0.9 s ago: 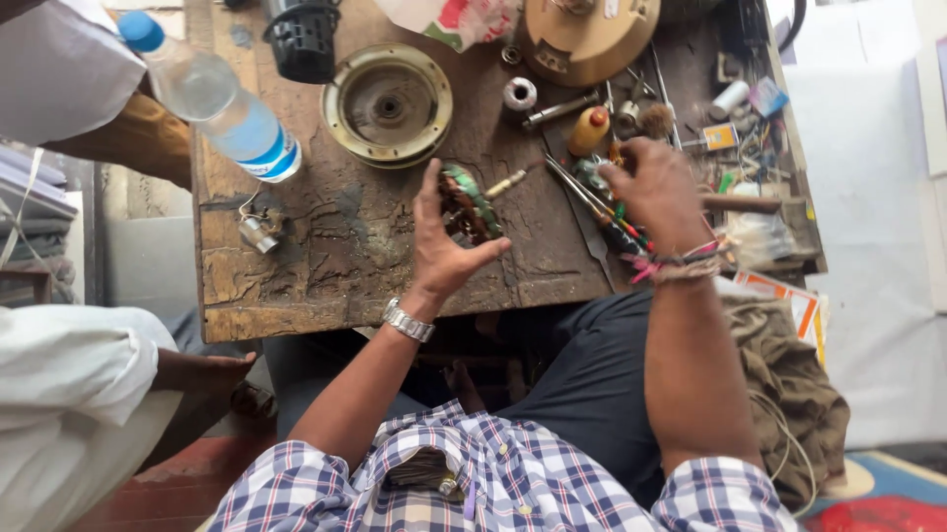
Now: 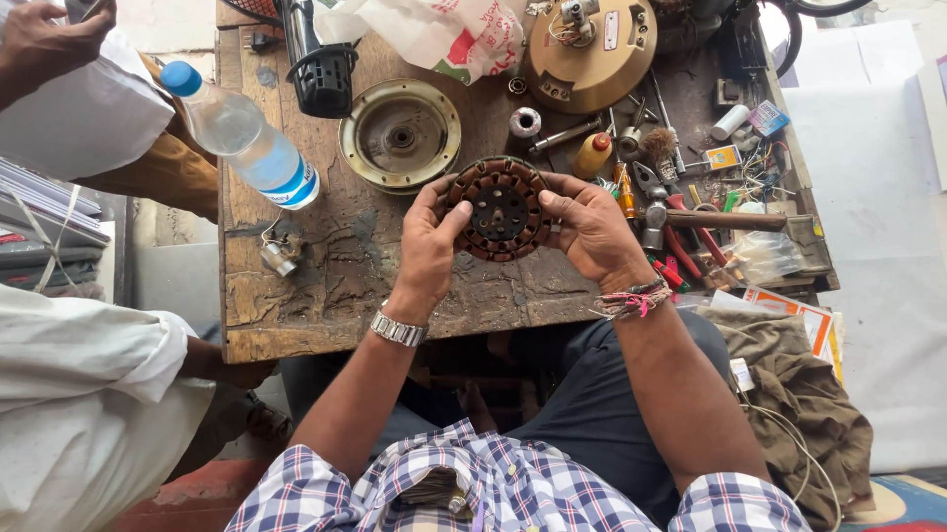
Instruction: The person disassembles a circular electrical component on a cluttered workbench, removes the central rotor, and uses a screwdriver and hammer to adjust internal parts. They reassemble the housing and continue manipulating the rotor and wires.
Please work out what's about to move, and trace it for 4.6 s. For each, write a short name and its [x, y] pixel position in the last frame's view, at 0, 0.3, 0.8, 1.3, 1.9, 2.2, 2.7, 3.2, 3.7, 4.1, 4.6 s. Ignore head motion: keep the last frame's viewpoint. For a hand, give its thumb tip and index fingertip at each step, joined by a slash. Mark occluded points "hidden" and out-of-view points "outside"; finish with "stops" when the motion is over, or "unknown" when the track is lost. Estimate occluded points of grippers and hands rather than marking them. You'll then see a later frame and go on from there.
copper-wound fan stator: [497, 208] [504, 216] [508, 217] [508, 218] [508, 214] [509, 215] [510, 219] [491, 221] [464, 219] stops
left hand: [463, 202]/[464, 179] [474, 217]/[468, 189] [485, 217]/[475, 186] [483, 214]/[475, 188] [472, 206]/[470, 189] [471, 208]/[471, 189] [475, 209]/[475, 194] [467, 216]/[458, 197] [455, 220]/[430, 197] [421, 217]/[412, 202] [421, 212]/[399, 230]
right hand: [550, 194]/[533, 178] [557, 183]/[533, 184] [554, 183]/[539, 183] [559, 180]/[538, 184] [564, 176]/[541, 183] [567, 174]/[541, 181] [545, 183]/[528, 187] [522, 175]/[503, 205] [595, 195]/[613, 179] [690, 168]/[703, 154] [792, 277]/[812, 263]

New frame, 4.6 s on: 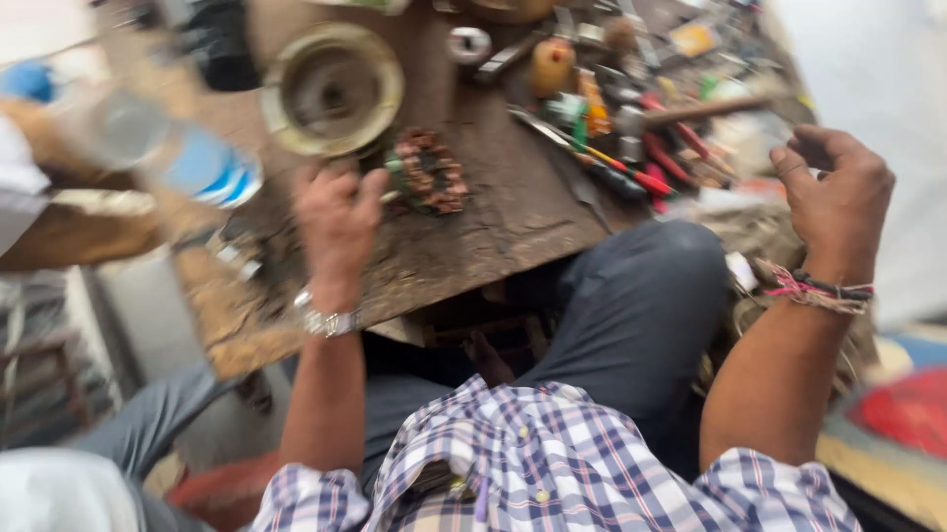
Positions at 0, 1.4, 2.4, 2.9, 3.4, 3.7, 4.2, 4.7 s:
olive-brown cloth rag: [769, 281] hidden [493, 165] [481, 216] [520, 188] [486, 214] [488, 220] [498, 214]
left hand: [379, 176]/[361, 200] [432, 212]/[407, 151] [405, 167]/[384, 150] [412, 179]/[394, 161] [413, 180]/[402, 164] stops

